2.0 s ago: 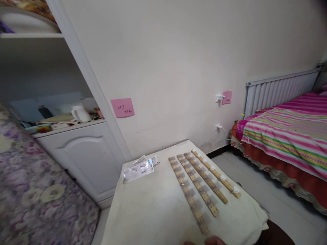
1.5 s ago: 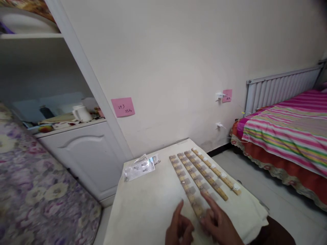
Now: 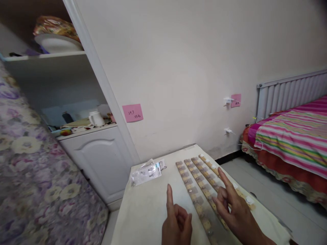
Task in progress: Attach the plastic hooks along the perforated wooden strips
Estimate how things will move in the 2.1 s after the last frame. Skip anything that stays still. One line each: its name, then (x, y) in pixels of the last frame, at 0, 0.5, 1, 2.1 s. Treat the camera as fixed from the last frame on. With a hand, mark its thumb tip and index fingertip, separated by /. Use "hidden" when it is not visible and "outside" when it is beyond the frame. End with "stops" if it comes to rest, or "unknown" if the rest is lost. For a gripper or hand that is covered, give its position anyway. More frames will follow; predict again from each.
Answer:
left hand: (186, 211)/(167, 189) (201, 241)/(198, 232) outside/(213, 240) (210, 243)/(209, 239)
right hand: (216, 197)/(220, 171) (228, 237)/(227, 240) outside (217, 240)/(218, 241)

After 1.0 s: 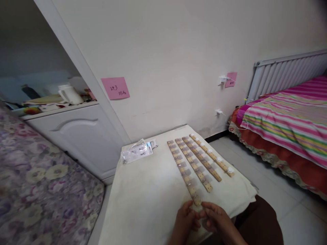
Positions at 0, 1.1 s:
left hand: (198, 210)/(195, 202) (193, 205)/(192, 201)
right hand: (204, 207)/(202, 205) (199, 202)/(200, 202)

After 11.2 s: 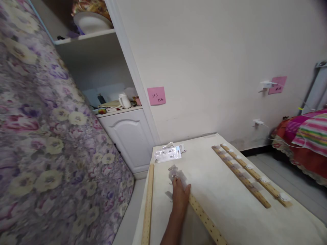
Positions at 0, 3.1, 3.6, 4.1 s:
perforated wooden strip: (239, 174) (239, 174) (238, 167) (230, 169)
left hand: (187, 186)/(180, 178) (189, 215)/(187, 203) unknown

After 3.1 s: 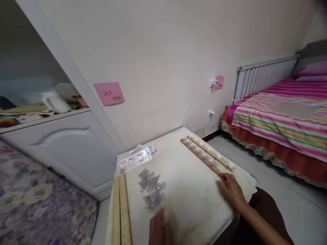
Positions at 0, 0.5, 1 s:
perforated wooden strip: (202, 157) (201, 156) (195, 160)
right hand: (219, 181)/(219, 177) (219, 174)/(221, 174) (204, 179)/(206, 181)

